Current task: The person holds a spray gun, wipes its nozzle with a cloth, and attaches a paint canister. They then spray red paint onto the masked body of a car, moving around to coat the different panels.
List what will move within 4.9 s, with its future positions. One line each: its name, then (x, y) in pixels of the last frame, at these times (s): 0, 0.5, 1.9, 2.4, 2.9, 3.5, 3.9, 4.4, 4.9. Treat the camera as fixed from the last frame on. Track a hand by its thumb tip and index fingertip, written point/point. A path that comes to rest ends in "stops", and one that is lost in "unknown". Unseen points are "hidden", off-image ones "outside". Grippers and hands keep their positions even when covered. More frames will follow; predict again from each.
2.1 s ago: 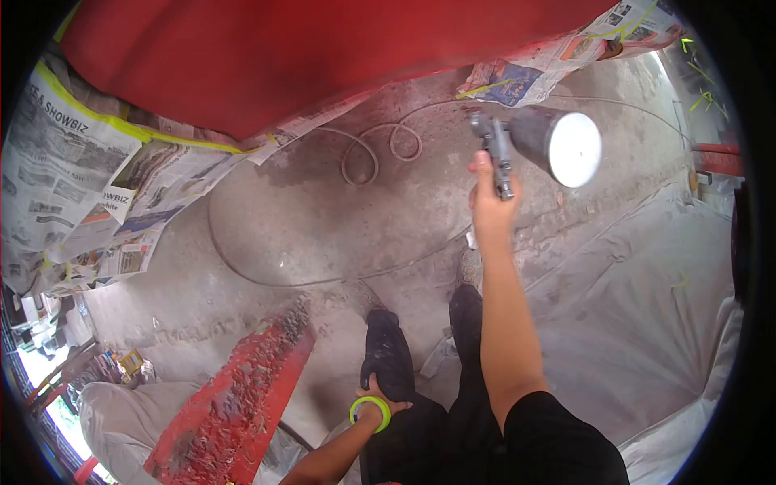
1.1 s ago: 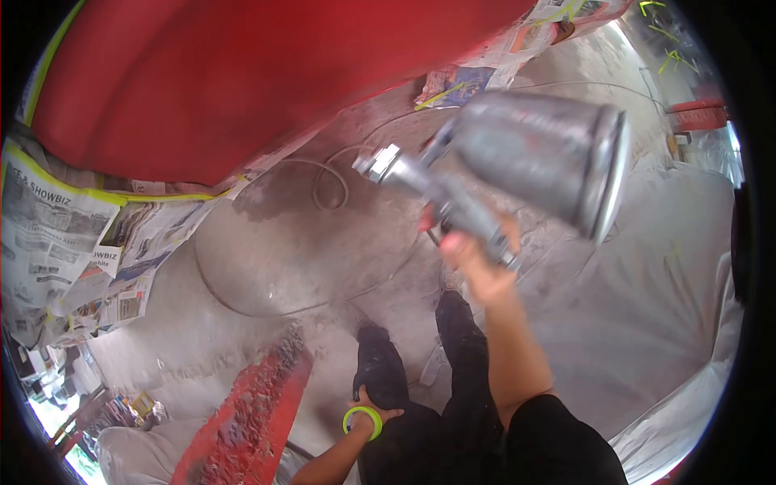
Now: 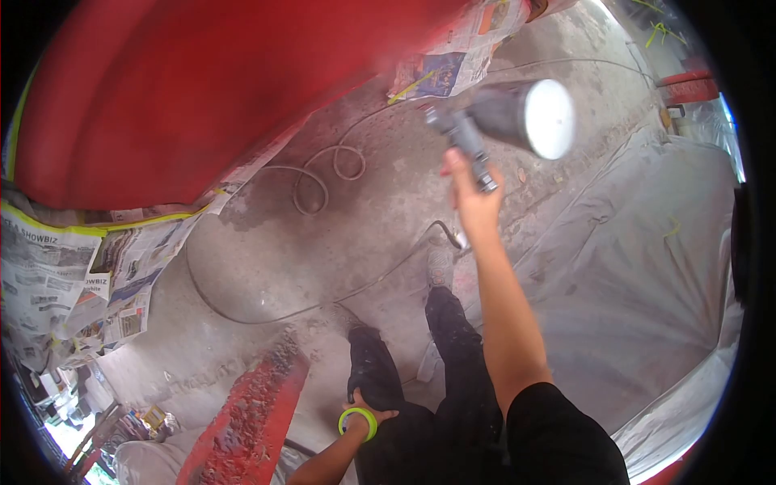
metal spray gun with paint cup: (491, 130) (538, 104) (633, 107) (605, 156) (632, 105) (492, 154) (260, 256) (407, 182) (416, 195)
long dark air hose: (273, 320) (277, 321) (278, 377) outside (214, 451) (156, 433) (130, 436) (137, 411) (141, 392)
right hand: (449, 151)/(446, 156) (500, 113)/(497, 123) (607, 111)/(592, 121) (582, 254)/(556, 237) (595, 157)/(579, 164) (348, 263)/(384, 245) (207, 358)/(232, 307) (270, 277)/(301, 252) (291, 251)/(314, 241)

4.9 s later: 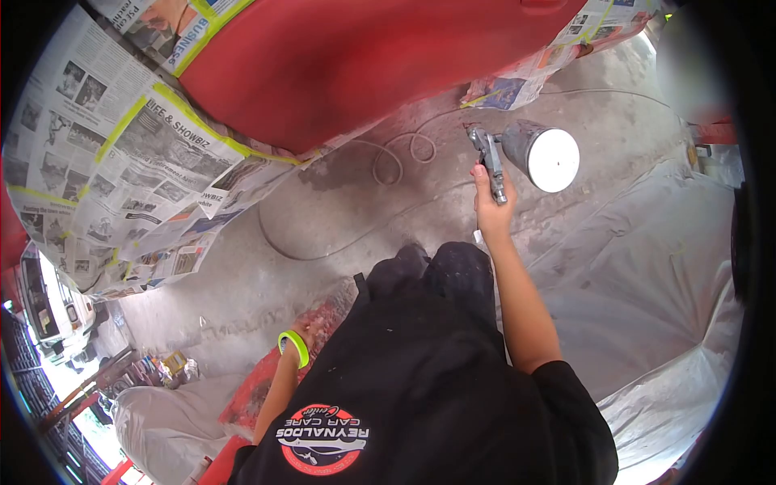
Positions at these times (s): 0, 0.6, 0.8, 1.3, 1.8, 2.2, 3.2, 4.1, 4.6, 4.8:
metal spray gun with paint cup: (518, 158) (482, 150) (449, 161) (555, 139) (679, 108) (680, 66) (662, 82) (671, 92) (654, 116) (658, 134)
long dark air hose: (309, 258) (311, 255) (314, 254) (321, 258) (482, 188) (606, 123) (593, 60) (578, 84) (598, 82) (601, 84)
left hand: (321, 320)/(317, 326) (319, 325)/(318, 333) (319, 326)/(320, 333) (324, 301)/(322, 307) (358, 254)/(352, 262) (425, 240)/(414, 253) (385, 214)/(377, 226) (379, 214)/(373, 226) (391, 209)/(385, 220) (388, 211)/(380, 221)
right hand: (472, 169)/(474, 169) (446, 167)/(450, 169) (424, 186)/(429, 181) (529, 150)/(530, 153) (663, 106)/(649, 113) (672, 76)/(662, 88) (656, 101)/(643, 109) (651, 93)/(644, 99) (645, 133)/(633, 130) (648, 146)/(637, 134)

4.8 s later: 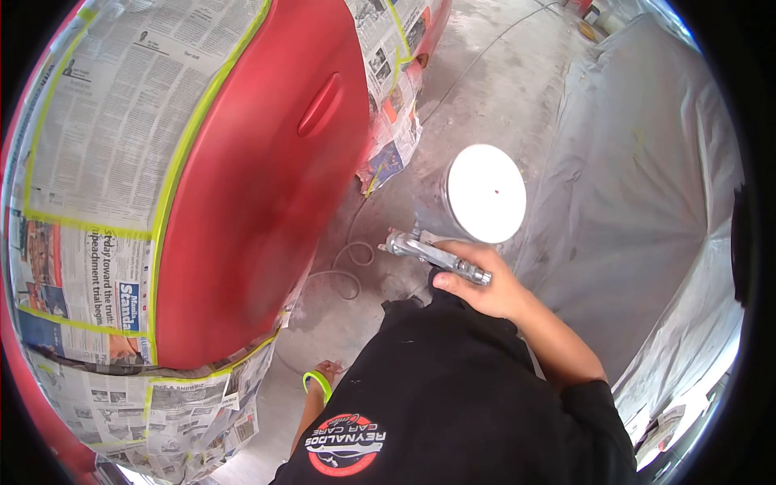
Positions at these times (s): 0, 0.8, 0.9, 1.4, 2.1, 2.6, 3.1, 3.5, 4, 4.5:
metal spray gun with paint cup: (458, 224) (597, 138) (612, 125) (610, 66) (585, 18) (548, 8) (519, 33) (502, 37) (511, 24) (503, 33)
long dark air hose: (342, 279) (471, 144) (475, 130) (493, 54) (543, 7) (537, 9) (510, 56) (493, 85) (495, 66) (493, 61)
left hand: (338, 360)/(338, 368) (435, 230)/(430, 239) (452, 214)/(442, 221) (468, 171)/(460, 177) (500, 106)/(499, 118) (559, 69)/(540, 75) (558, 129)/(527, 137) (563, 139)/(537, 150) (561, 146)/(537, 159) (560, 148)/(535, 161)
right hand: (433, 281)/(430, 253) (607, 161)/(599, 154) (619, 147)/(613, 139) (617, 77)/(616, 76) (590, 25)/(585, 25) (551, 12)/(548, 14) (522, 41)/(517, 42) (498, 48)/(498, 51) (505, 35)/(505, 38) (503, 42)/(502, 47)

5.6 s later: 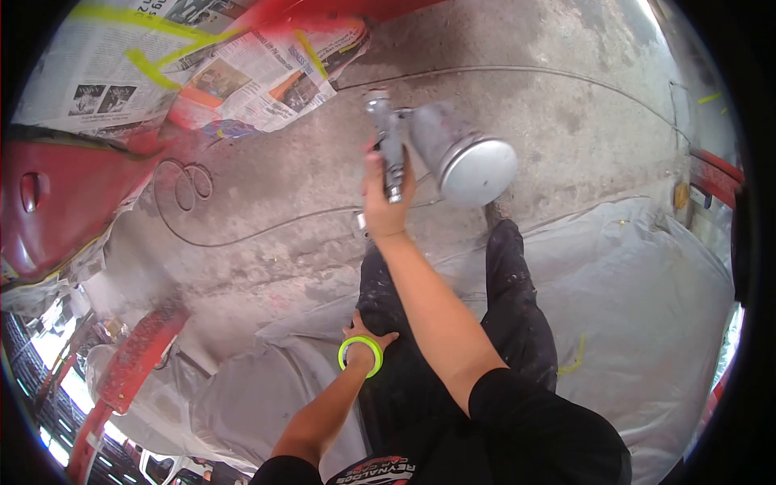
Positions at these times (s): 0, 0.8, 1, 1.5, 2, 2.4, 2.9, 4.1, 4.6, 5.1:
metal spray gun with paint cup: (427, 148) (319, 153) (369, 112) (371, 102) (381, 141) (603, 112) (692, 98) (689, 103) (678, 108) (663, 106)
long dark air hose: (261, 234) (228, 233) (246, 227) (248, 222) (227, 227) (280, 213) (526, 155) (655, 136) (598, 137) (540, 152)
left hand: (395, 337)/(353, 311) (363, 341)/(335, 316) (354, 339)/(325, 314) (352, 335)/(325, 310) (357, 335)/(330, 309) (368, 328)/(337, 301) (398, 319)/(360, 295) (426, 317)/(385, 294) stops
right hand: (369, 154)/(373, 145) (282, 151)/(289, 143) (337, 101)/(336, 107) (329, 96)/(342, 96) (331, 148)/(339, 142) (551, 101)/(539, 97) (675, 112)/(659, 103) (689, 115)/(674, 104) (667, 109)/(653, 103) (651, 82)/(639, 85)

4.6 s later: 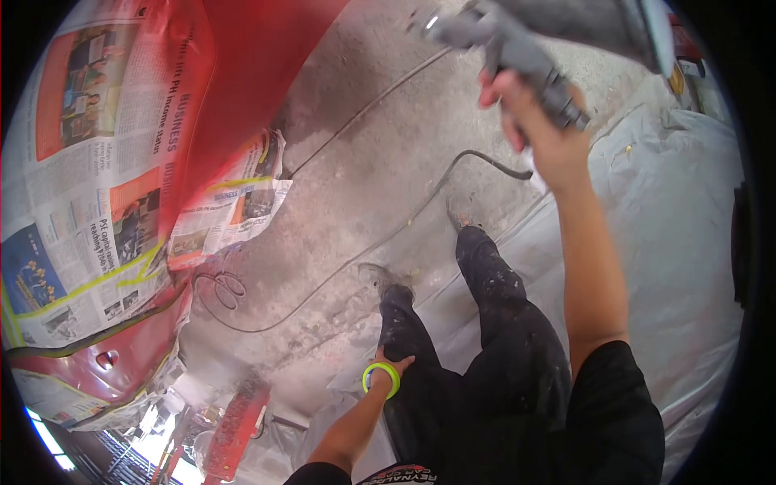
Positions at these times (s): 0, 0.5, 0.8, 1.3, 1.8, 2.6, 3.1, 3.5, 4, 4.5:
metal spray gun with paint cup: (533, 39) (534, 38) (448, 64) (429, 66) (488, 42) hidden hidden hidden hidden hidden
long dark air hose: (333, 275) (343, 272) (347, 267) (344, 267) (341, 266) outside hidden hidden hidden outside
left hand: (414, 358)/(381, 346) (415, 359)/(381, 346) (417, 359)/(383, 347) (419, 359)/(385, 346) (419, 357)/(384, 344) (387, 423)/(382, 428) (362, 381)/(362, 392) (467, 345)/(461, 357) (507, 346)/(501, 366) (501, 354)/(495, 363)
right hand: (498, 73)/(487, 70) (488, 23)/(482, 37) (437, 78)/(442, 86) (413, 82)/(417, 94) (457, 37)/(452, 53) unknown

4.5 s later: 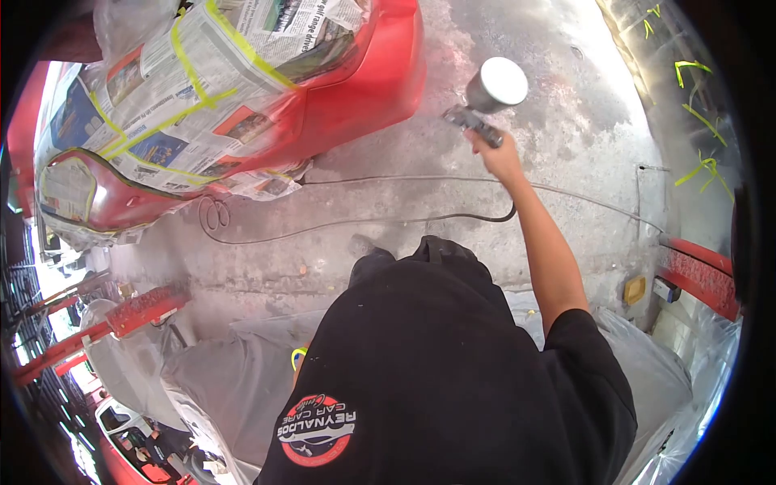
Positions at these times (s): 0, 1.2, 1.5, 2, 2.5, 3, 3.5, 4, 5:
metal spray gun with paint cup: (485, 105) (464, 114) (469, 122) (586, 192) (666, 148) (515, 84) (503, 67) (518, 48) (520, 11)
long dark air hose: (339, 222) (347, 210) (345, 217) (384, 235) (468, 181) (485, 127) (473, 126) (475, 116) (491, 99)
left hand: (326, 335)/(322, 339) (339, 361)/(340, 367) (358, 354)/(357, 362) (413, 349)/(415, 362) (486, 300)/(481, 313) (564, 232)/(526, 230) (561, 236)/(525, 234) unknown
right hand: (467, 133)/(472, 135) (451, 135)/(461, 144) (460, 148)/(468, 150) (583, 216)/(586, 208) (658, 169)/(660, 164) (519, 103)/(518, 103) (503, 83)/(503, 87) (511, 64)/(511, 69) (520, 36)/(519, 39)

